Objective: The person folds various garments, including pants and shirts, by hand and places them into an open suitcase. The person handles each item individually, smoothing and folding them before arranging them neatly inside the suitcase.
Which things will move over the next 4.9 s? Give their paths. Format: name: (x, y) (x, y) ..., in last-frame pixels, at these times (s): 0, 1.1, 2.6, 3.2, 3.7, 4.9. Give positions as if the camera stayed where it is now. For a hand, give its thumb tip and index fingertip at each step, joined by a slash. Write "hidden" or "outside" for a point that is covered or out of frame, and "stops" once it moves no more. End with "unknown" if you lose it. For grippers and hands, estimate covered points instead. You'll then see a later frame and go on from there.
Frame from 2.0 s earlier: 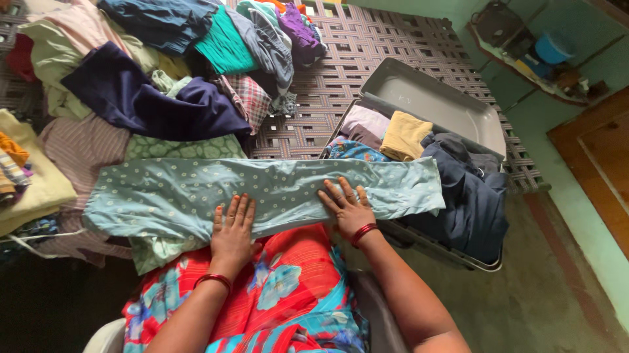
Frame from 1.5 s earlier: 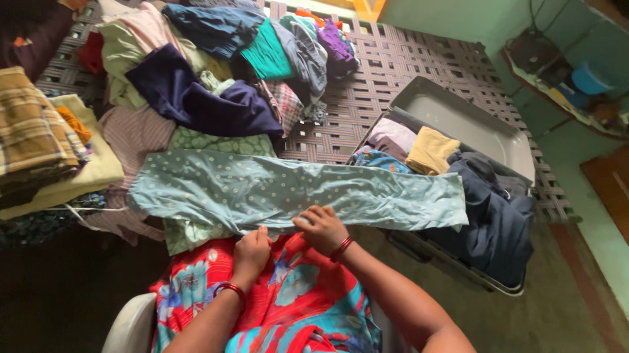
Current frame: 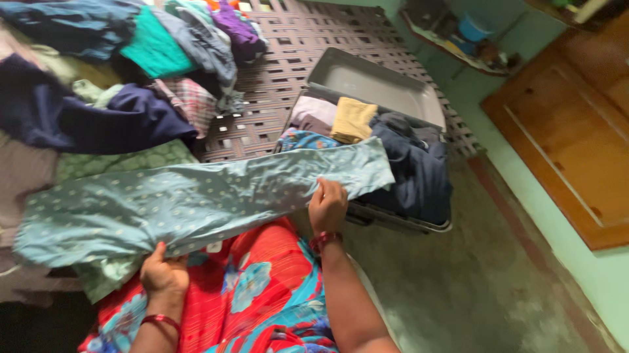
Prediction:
light blue polka-dot pants: (211, 201) (247, 193) (142, 220) (162, 205) (217, 263) (209, 279)
left hand: (158, 243)/(162, 235) (181, 235)/(189, 235) (63, 242)/(60, 244) (80, 228)/(81, 234) (142, 285)/(124, 292) (156, 323)/(136, 330)
right hand: (320, 186)/(318, 180) (414, 156)/(415, 143) (241, 235)/(220, 206) (266, 192)/(250, 180) (321, 250)/(303, 248) (275, 298)/(257, 278)

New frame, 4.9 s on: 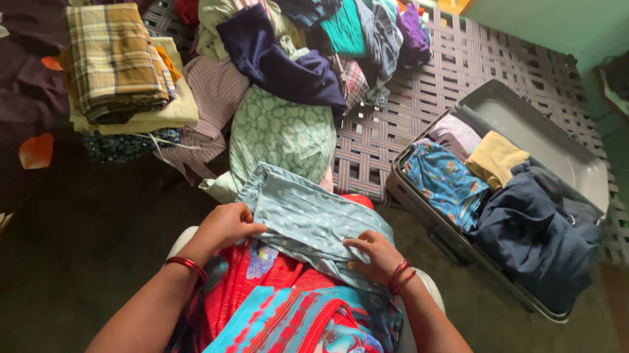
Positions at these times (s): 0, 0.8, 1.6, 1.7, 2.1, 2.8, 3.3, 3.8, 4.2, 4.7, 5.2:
light blue polka-dot pants: (310, 222) (311, 221) (311, 221) (310, 220) (304, 222) (303, 228) (305, 226) (309, 223) (309, 222) (311, 204) (309, 228)
left hand: (262, 230)/(246, 227) (261, 235)/(260, 214) (255, 222)/(237, 225) (259, 226)/(238, 230) (263, 226)/(249, 220) (264, 223)/(251, 218) (246, 206)/(234, 207) (268, 190)/(241, 176) (265, 189)/(250, 183) (249, 176)/(244, 169) (271, 195)/(262, 175)
right hand: (351, 269)/(344, 244) (351, 268)/(344, 244) (353, 272)/(344, 247) (352, 271)/(343, 247) (318, 222)/(314, 203) (284, 183)/(284, 175) (284, 178)/(281, 165) (355, 262)/(355, 220) (368, 274)/(361, 228) (415, 240)/(405, 214) (360, 260)/(363, 231)

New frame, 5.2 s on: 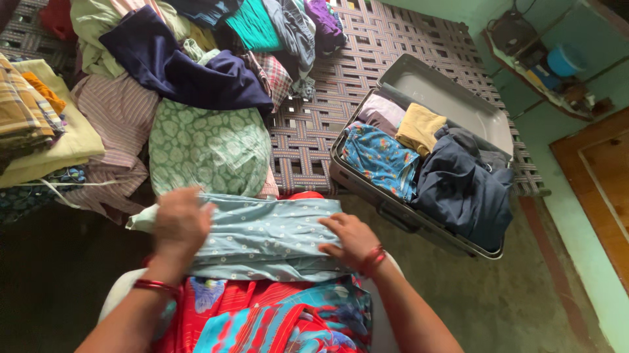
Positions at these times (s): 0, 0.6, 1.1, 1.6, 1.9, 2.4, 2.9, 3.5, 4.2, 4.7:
left hand: (217, 215)/(201, 196) (244, 249)/(242, 245) (253, 251)/(240, 246) (250, 239)/(220, 199) (260, 225)/(241, 196) (265, 227)/(247, 201) (242, 218)/(215, 192) (241, 217)/(208, 191) stops
right hand: (323, 255)/(319, 227) (321, 252)/(317, 245) (312, 256)/(313, 249) (305, 234)/(319, 211) (298, 226)/(313, 201) (291, 230)/(305, 208) (325, 217)/(336, 206) (300, 220)/(314, 199) (319, 218)/(335, 202) (366, 160)/(368, 156)

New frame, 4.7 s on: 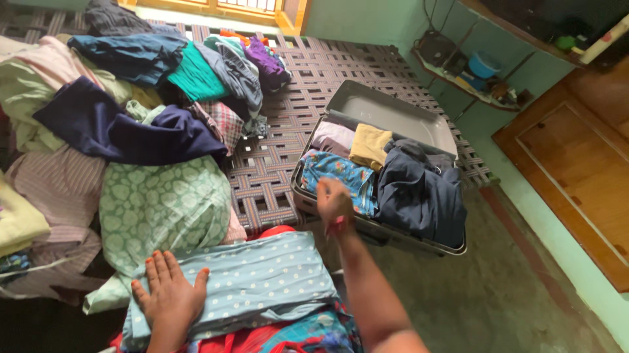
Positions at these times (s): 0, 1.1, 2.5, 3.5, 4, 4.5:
light blue polka-dot pants: (241, 284) (247, 264) (222, 289) (214, 297) (272, 269) (275, 277)
pale pink folded cloth: (333, 136) (366, 95) (280, 267) (279, 271) (325, 278) (295, 235)
left hand: (204, 269)/(162, 251) (208, 264)/(168, 248) (204, 272)/(161, 253) (164, 295)/(147, 305) (312, 262)/(299, 253) (301, 250)/(302, 243)
right hand: (320, 185)/(322, 180) (383, 91)/(383, 91) (277, 307)/(257, 284) (260, 317)/(249, 287) (269, 288)/(253, 289) (311, 287)/(309, 283)

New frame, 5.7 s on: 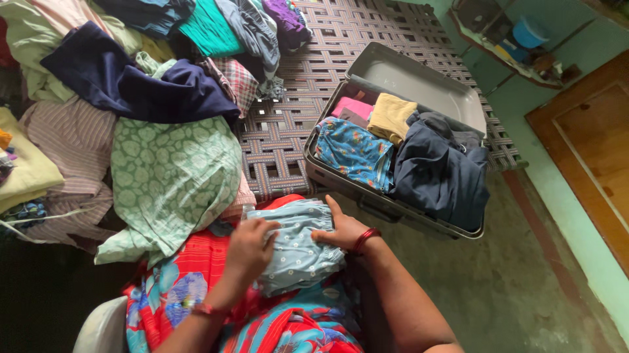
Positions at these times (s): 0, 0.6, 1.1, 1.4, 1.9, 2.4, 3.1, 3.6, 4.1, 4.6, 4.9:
light blue polka-dot pants: (295, 245) (298, 243) (302, 236) (288, 247) (290, 241) (296, 236) (296, 204) (404, 96) (372, 136) stops
left hand: (280, 236)/(280, 227) (271, 190)/(265, 188) (307, 259)/(272, 213) (268, 226)/(258, 220) (259, 205)/(265, 209) (254, 201)/(256, 210) (290, 194)/(292, 193) (288, 161)/(293, 161) (270, 163)/(270, 161) (225, 139)/(211, 117) (217, 149)/(205, 131)
right hand: (315, 235)/(329, 196) (325, 241)/(318, 197) (334, 213)/(325, 192) (283, 251)/(280, 222) (284, 268)/(284, 227) (282, 278)/(270, 263) (304, 224)/(314, 198) (400, 120)/(417, 95) (364, 145)/(359, 126) (316, 97)/(317, 84) (274, 44)/(282, 36)

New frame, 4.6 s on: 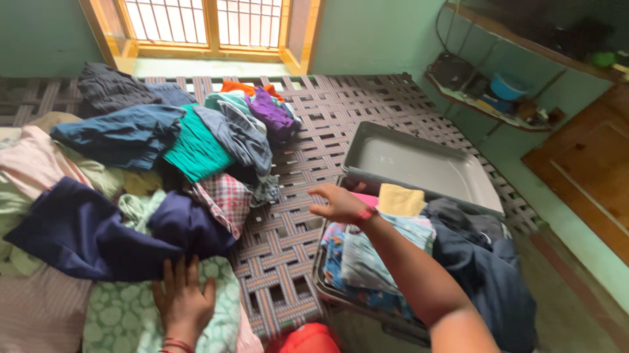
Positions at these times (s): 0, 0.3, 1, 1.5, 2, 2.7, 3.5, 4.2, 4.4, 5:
mint green shirt: (230, 102) (230, 102) (222, 104) (219, 84) (196, 292) outside outside outside outside outside
purple garment: (273, 116) (273, 116) (267, 111) (238, 80) (254, 320) (314, 343) outside hidden hidden hidden
green leaf-patterned garment: (157, 309) (157, 309) (157, 309) (157, 309) (157, 309) (157, 309) (157, 309) outside outside outside
grey-blue garment: (242, 137) (242, 137) (226, 136) (226, 143) (217, 195) outside stops
left hand: (211, 279)/(193, 257) (206, 283)/(189, 265) (206, 284)/(203, 279) (205, 288)/(190, 272) (195, 298)/(205, 279) outside outside outside outside outside
right hand: (312, 210)/(311, 192) (259, 149)/(266, 138) (234, 124)/(244, 124) (253, 96)/(256, 110) (221, 179)/(218, 190) (311, 297)/(300, 279) (223, 268)/(220, 223) (208, 219)/(209, 202) (248, 268)/(243, 240) outside

